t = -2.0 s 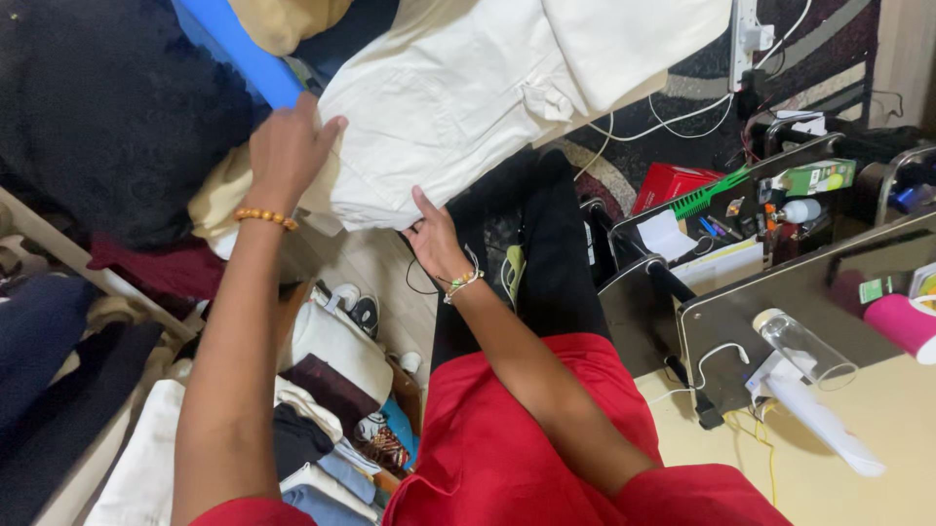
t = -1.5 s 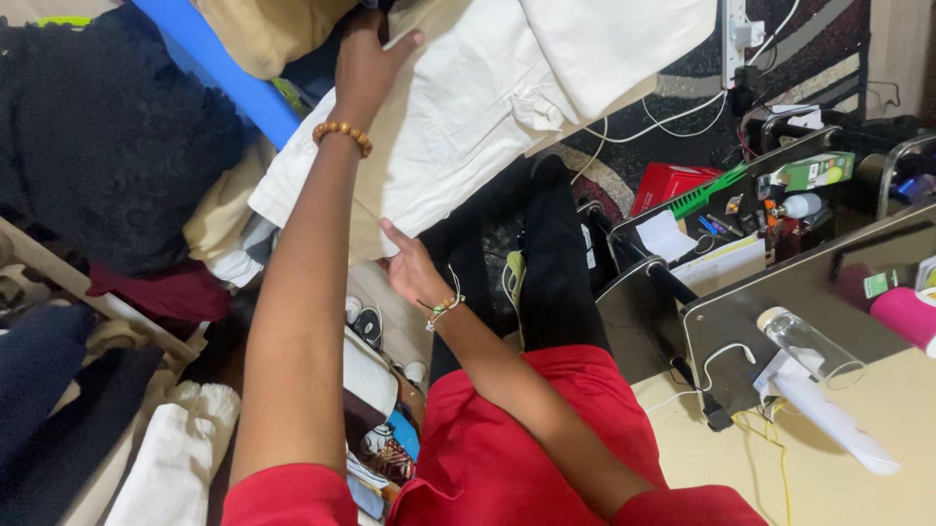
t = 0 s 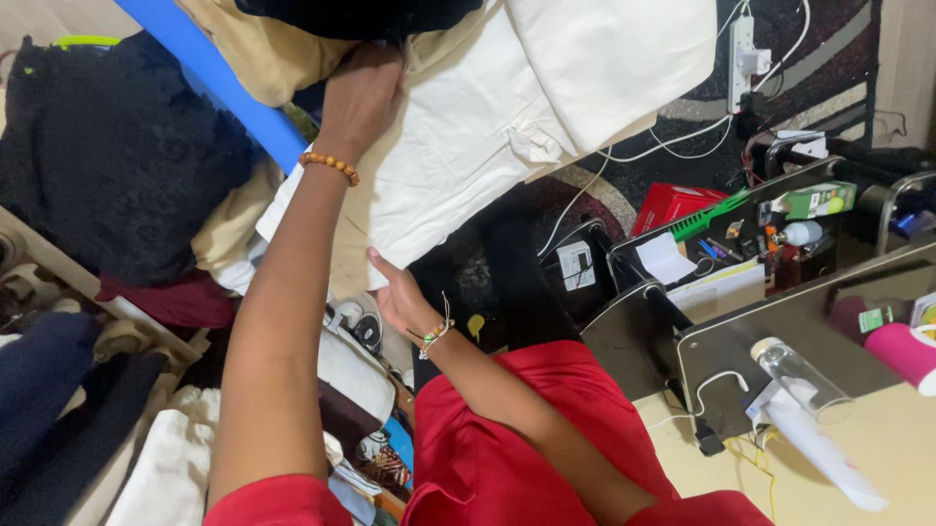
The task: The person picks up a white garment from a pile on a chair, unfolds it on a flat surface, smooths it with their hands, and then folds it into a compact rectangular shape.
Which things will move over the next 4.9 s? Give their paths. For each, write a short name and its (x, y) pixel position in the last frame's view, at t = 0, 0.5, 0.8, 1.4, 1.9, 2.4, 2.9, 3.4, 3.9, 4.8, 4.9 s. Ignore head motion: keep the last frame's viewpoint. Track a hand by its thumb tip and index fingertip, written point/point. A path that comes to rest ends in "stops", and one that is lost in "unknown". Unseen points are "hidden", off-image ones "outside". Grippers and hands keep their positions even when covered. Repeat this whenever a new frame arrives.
white trousers: (490, 102) (467, 122) (457, 135) (436, 145) (437, 129) (453, 114) (475, 116) (453, 118) (449, 114) (452, 128) (450, 127)
left hand: (400, 78)/(393, 66) (386, 97)/(397, 87) (375, 114)/(400, 95) (376, 129)/(386, 118) (387, 106)/(385, 108) (375, 118)/(380, 92) (412, 104)/(395, 76) (376, 106)/(381, 93) (377, 108)/(373, 91) (386, 108)/(373, 111) (382, 110)/(368, 116)
right hand: (372, 254)/(359, 248) (368, 250)/(362, 236) (362, 246)/(358, 229) (363, 251)/(349, 235) (449, 218)/(437, 195) (540, 155)/(513, 125) (369, 169)/(435, 144) (467, 196)/(474, 183) (488, 159)/(503, 149) (465, 187)/(479, 177) (468, 181)/(476, 174)

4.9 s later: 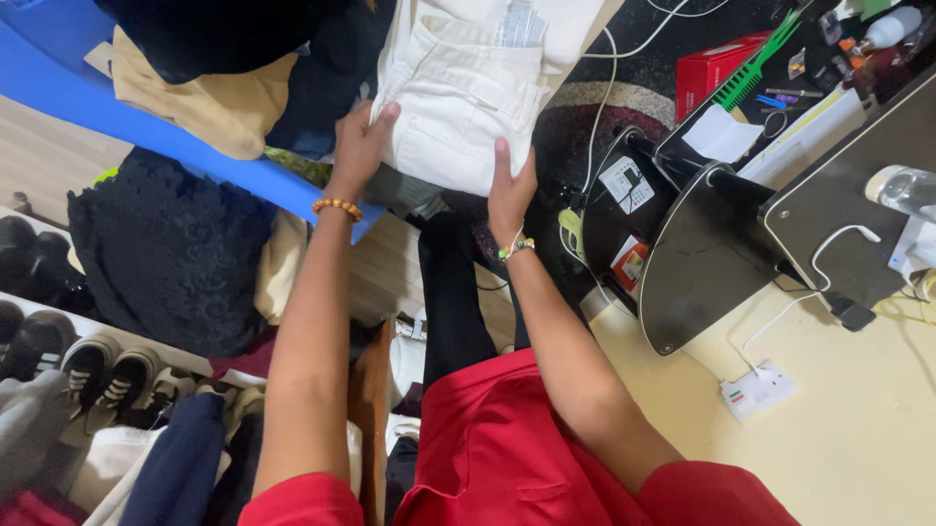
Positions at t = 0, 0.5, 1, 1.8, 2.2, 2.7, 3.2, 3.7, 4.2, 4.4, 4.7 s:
white trousers: (465, 95) (464, 95) (461, 101) (468, 106) (540, 41) outside outside outside (624, 23) (558, 89) (457, 256)
left hand: (396, 104)/(386, 116) (391, 105)/(372, 95) (390, 112)/(385, 102) (394, 111)/(379, 94) (433, 2)/(467, 16) outside outside outside (568, 131)/(546, 38) (496, 228)/(483, 163) (417, 341)/(403, 280)
right hand: (500, 142)/(507, 133) (487, 163)/(494, 148) (491, 160)/(493, 158) (494, 210)/(546, 146) (598, 118)/(631, 85) outside outside outside outside outside (532, 211)/(530, 109)

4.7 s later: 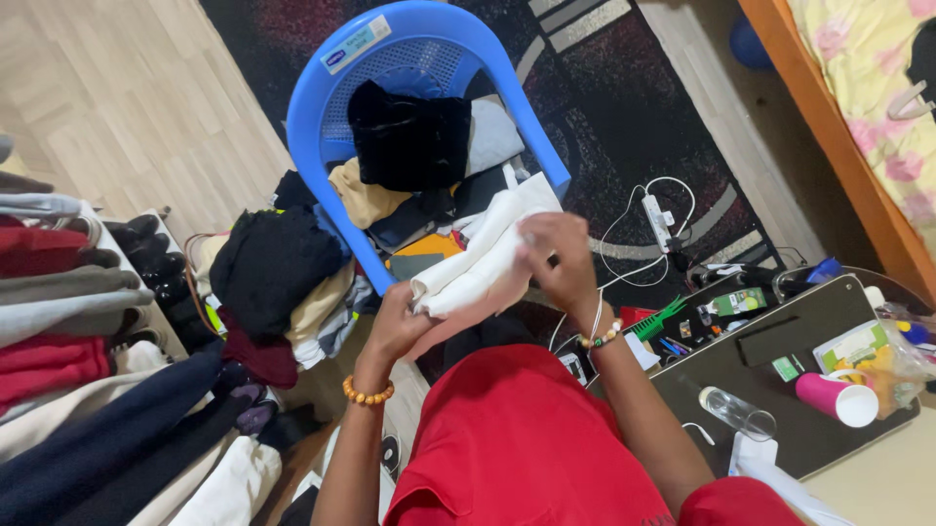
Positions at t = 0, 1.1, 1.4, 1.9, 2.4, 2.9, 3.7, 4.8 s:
white trousers: (483, 270) (519, 299) (526, 293) (512, 294) (533, 242) (500, 193) (432, 189) (401, 172)
left hand: (443, 313)/(447, 288) (476, 362)/(469, 335) (489, 328)/(484, 296) (497, 307)/(505, 260) (503, 267)/(492, 232) (448, 218)/(392, 196) (453, 236)/(448, 213) (475, 243)/(427, 192)
right hand: (516, 252)/(523, 226) (429, 337)/(468, 325) (454, 307)/(487, 295) (540, 303)/(513, 261) (587, 232)/(564, 186) (572, 193)/(569, 147) (500, 269)/(492, 191) (462, 268)/(436, 187)

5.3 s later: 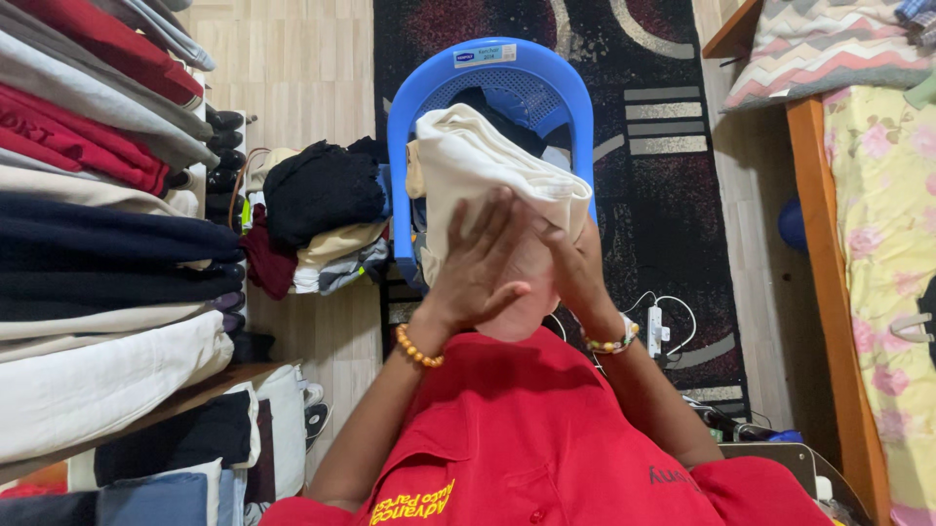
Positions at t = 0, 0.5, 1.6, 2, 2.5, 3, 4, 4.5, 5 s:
white trousers: (497, 205) (497, 253) (529, 249) (482, 232) (456, 261) (414, 300) (518, 367) (539, 422) (497, 475)
left hand: (528, 277)/(515, 206) (498, 269)/(501, 160) (480, 247)/(489, 218) (439, 206)/(440, 207) (395, 249)/(399, 232) (368, 317)/(355, 292) (501, 431)/(459, 407) (528, 496)/(493, 478) outside
right hand: (538, 223)/(532, 189) (525, 264)/(514, 213) (644, 184)/(623, 159) (614, 239)/(556, 215) (533, 241)/(523, 233) (483, 242)/(461, 244) (546, 267)/(526, 288) (550, 322)/(561, 337) (501, 381)/(522, 388)

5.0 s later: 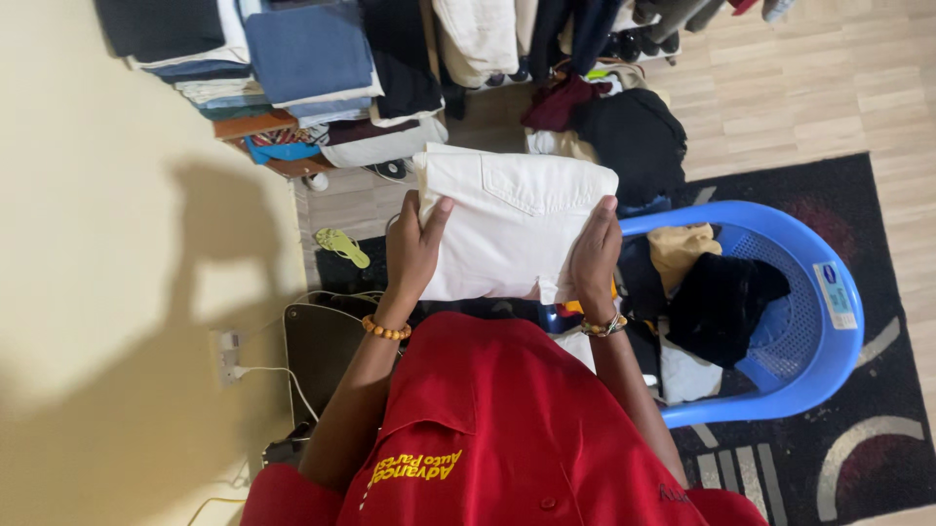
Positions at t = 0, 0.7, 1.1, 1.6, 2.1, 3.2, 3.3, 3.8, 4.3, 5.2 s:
white trousers: (509, 224) (375, 122) (350, 95) (336, 83) (299, 31) outside outside outside (328, 9) (328, 9)
left hand: (450, 201)/(437, 207) (331, 127)/(344, 145) (311, 118)/(328, 138) (300, 107)/(313, 124) (277, 59)/(274, 64) (309, 30)/(270, 15) (306, 31)/(268, 8) (329, 35)/(296, 12) (329, 42)/(295, 17) (340, 43)/(304, 11)
right hand: (611, 200)/(590, 232) (486, 115)/(497, 124) (475, 85)/(473, 114) (462, 79)/(459, 113) (392, 38)/(417, 63) outside/(393, 29) outside/(389, 27) (350, 18)/(365, 1) (328, 35)/(339, 3) (339, 38)/(355, 5)

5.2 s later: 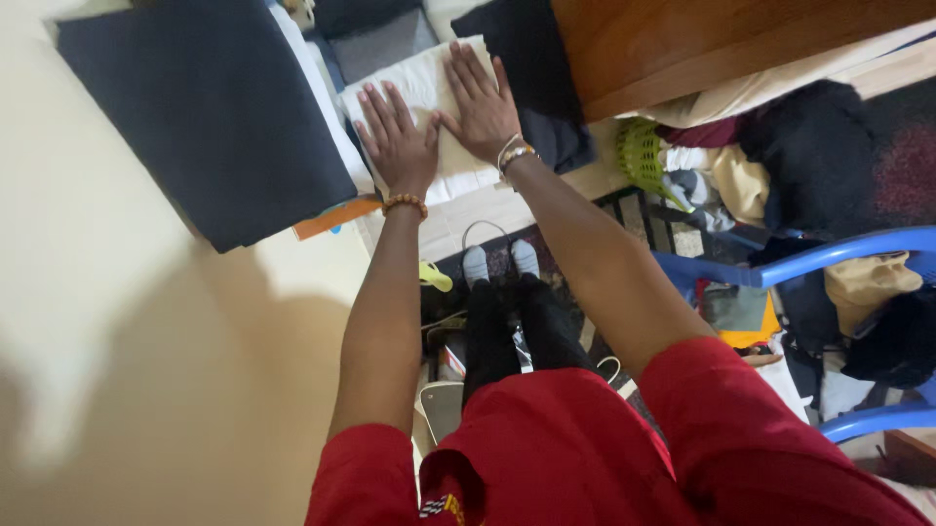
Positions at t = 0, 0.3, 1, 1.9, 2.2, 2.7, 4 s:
left hand: (436, 115)/(386, 83) (462, 139)/(409, 95) (532, 215)/(514, 146) (554, 209)/(555, 129) (608, 212)/(626, 134) (672, 239)/(717, 170) (783, 290)/(868, 247)
right hand: (435, 112)/(451, 57) (467, 153)/(483, 92) (522, 245)/(538, 180) (544, 222)/(574, 145) (599, 227)/(645, 145) (660, 251)/(725, 178) (776, 298)/(881, 273)

